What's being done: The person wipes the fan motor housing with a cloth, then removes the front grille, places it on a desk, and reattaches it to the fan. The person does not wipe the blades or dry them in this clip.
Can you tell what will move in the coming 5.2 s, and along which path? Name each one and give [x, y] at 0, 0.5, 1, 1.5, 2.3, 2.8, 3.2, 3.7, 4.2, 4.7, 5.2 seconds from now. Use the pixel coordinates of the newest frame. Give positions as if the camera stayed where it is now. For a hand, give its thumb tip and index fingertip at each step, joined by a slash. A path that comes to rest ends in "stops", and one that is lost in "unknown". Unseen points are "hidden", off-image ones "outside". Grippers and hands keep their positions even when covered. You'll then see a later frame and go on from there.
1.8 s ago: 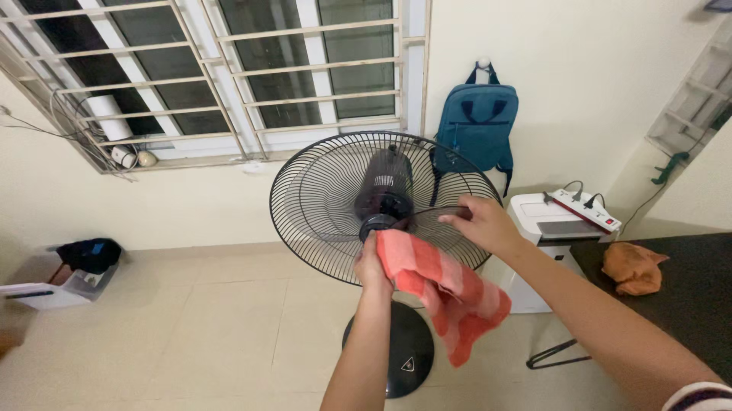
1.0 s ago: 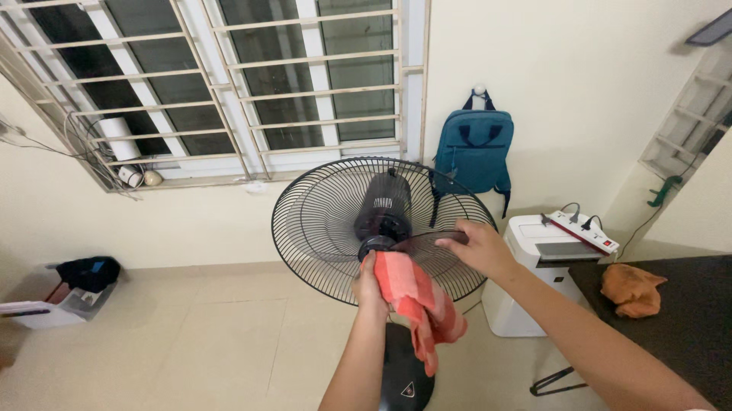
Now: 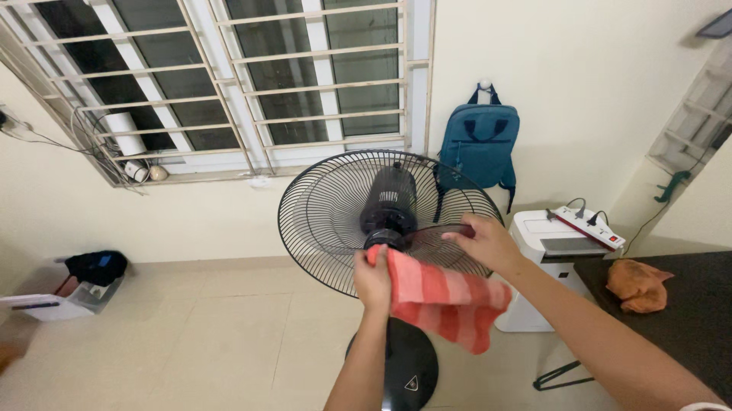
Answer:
pink and red striped cloth: [444, 295] [406, 309] [399, 340] [390, 320] [396, 325] [381, 300] [380, 303] [354, 328] [382, 326] [391, 307] [355, 343]
left hand: [384, 246]/[374, 255] [383, 248]/[372, 256] [393, 282]/[377, 282] [384, 278]/[378, 272] [391, 265]/[387, 257] [369, 252]/[371, 240] [386, 265]/[385, 233] [372, 275]/[374, 248] [377, 263]/[375, 240] [390, 252]/[389, 228] [367, 269]/[366, 244]
right hand: [445, 237]/[465, 234] [443, 236]/[463, 232] [443, 236]/[460, 233] [445, 237]/[463, 232] [442, 236]/[460, 232] [444, 236]/[461, 230] [435, 228]/[455, 218] [417, 269]/[427, 251] [433, 261]/[437, 262] [422, 244]/[431, 235] [440, 235]/[463, 209]

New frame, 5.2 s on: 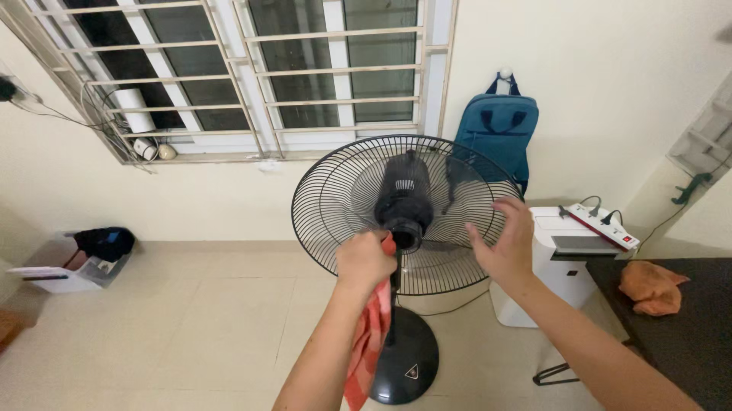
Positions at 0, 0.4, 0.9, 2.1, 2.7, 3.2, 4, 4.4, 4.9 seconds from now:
pink and red striped cloth: [371, 331] [401, 303] [393, 305] [398, 312] [402, 305] [390, 317] [399, 311] [399, 302] [395, 306]
translucent fan blades with black hub: [404, 234] [410, 234] [410, 238] [412, 237] [410, 237] [409, 237] [421, 231] [416, 237] [413, 238]
left hand: [386, 258]/[385, 233] [397, 247]/[397, 226] [395, 249]/[396, 230] [401, 252]/[393, 230] [396, 249]/[391, 229] [393, 259]/[388, 237] [413, 242]/[415, 224] [402, 249]/[408, 229] [400, 251]/[404, 233]
right hand: [464, 228]/[490, 202] [456, 241]/[460, 236] [448, 237]/[454, 231] [468, 235]/[477, 229] [462, 232]/[469, 227] [463, 208]/[485, 178] [472, 240]/[468, 231] [468, 236]/[464, 229] [465, 235]/[462, 226]

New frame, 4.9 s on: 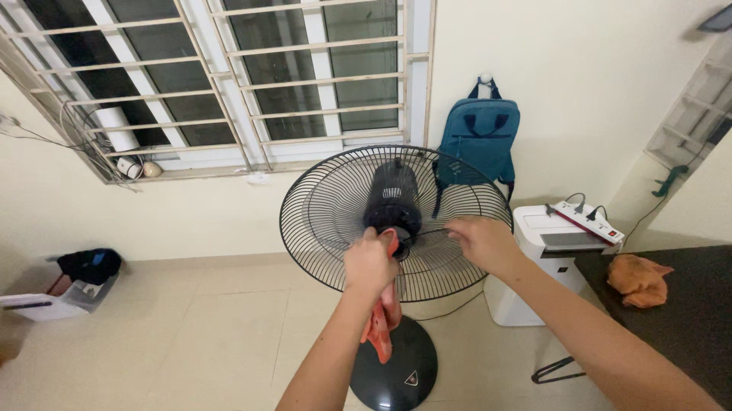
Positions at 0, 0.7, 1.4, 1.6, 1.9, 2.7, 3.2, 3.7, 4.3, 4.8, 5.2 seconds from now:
pink and red striped cloth: [384, 309] [379, 314] [385, 310] [381, 316] [391, 308] [392, 310] [376, 332] [408, 288] [415, 295] [499, 331] [703, 388]
left hand: [387, 254]/[389, 236] [376, 263]/[371, 245] [379, 255]/[377, 235] [377, 260]/[373, 243] [400, 247]/[400, 231] [396, 249]/[395, 230] [376, 278]/[370, 260] [394, 251]/[371, 234] [420, 248]/[403, 224] [539, 292]/[534, 261] [728, 351]/[724, 313]
right hand: [450, 235]/[446, 227] [452, 238]/[449, 230] [455, 239]/[451, 231] [455, 239]/[450, 231] [454, 240]/[450, 232] [459, 242]/[451, 234] [458, 249]/[456, 240] [461, 260]/[467, 231] [674, 350]/[705, 339] outside outside

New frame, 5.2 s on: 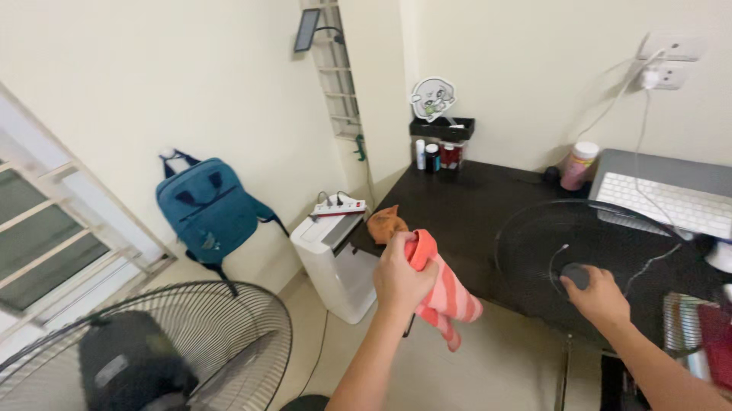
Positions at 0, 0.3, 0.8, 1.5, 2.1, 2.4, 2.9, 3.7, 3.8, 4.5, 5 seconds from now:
pink and red striped cloth: [441, 290] [493, 257] [544, 211] [565, 192] [520, 187] [492, 180] [465, 179] [446, 207] [444, 216] [453, 230] [453, 230]
left hand: [432, 257]/[415, 237] [496, 215]/[482, 195] [548, 178]/[538, 160] [591, 159]/[584, 139] [504, 147]/[488, 134] [464, 167]/[442, 162] [482, 175]/[453, 147] [447, 209]/[431, 201] [442, 214]/[429, 209] [480, 151]/[465, 155] [547, 164]/[527, 166]
right hand: [565, 279]/[587, 266] [579, 257]/[597, 248] [559, 293]/[573, 284] [564, 293]/[577, 285] [532, 205]/[533, 195] [514, 181]/[509, 173] [481, 172]/[479, 166] [459, 167]/[466, 167] [461, 168]/[469, 168] [491, 168]/[500, 170] [582, 190]/[591, 194]

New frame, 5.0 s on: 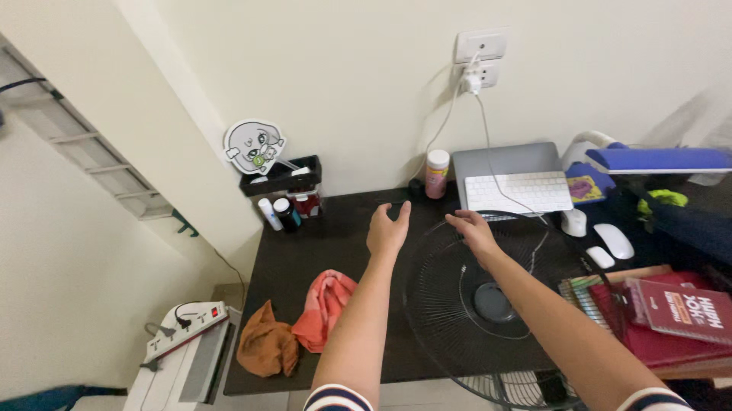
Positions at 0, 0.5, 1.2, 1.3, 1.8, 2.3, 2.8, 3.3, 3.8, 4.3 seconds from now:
black front fan grille: [503, 304] [503, 304] [500, 305] [501, 308] [499, 309] [499, 309] [499, 309] [501, 311] [501, 313] [502, 319]
left hand: [408, 204]/[387, 205] [488, 203]/[461, 202] [503, 214]/[471, 211] [501, 223]/[469, 219] [490, 275]/[455, 260] [457, 351]/[431, 331] [452, 378]/[429, 351] [422, 390]/[424, 358] [390, 341]/[400, 338] [375, 328]/[379, 318]
right hand: [449, 218]/[455, 212] [534, 225]/[536, 222] [541, 231]/[543, 227] [536, 236]/[541, 230] [529, 283]/[542, 267] [546, 360]/[549, 338] [573, 388]/[575, 365] [612, 392]/[591, 369] [607, 379]/[607, 359] [603, 299]/[611, 283]

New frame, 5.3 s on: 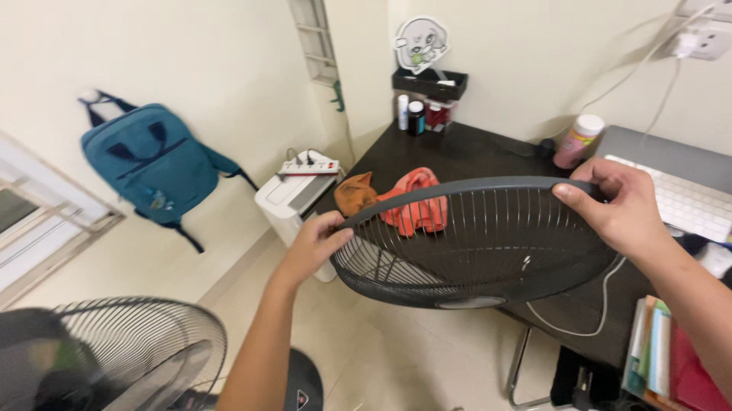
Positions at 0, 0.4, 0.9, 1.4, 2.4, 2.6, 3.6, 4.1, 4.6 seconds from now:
black front fan grille: [471, 245] [420, 313] [368, 393] outside outside outside outside outside outside
left hand: [350, 234]/[345, 237] [310, 302]/[300, 311] [248, 400]/outside outside outside outside outside outside outside
right hand: [559, 190]/[571, 194] [485, 255]/[498, 258] [428, 321]/[443, 319] [342, 377]/[364, 347] outside/[174, 389] [113, 404]/[142, 376] [159, 277]/[172, 285] [75, 331]/[102, 324] outside/[30, 348]

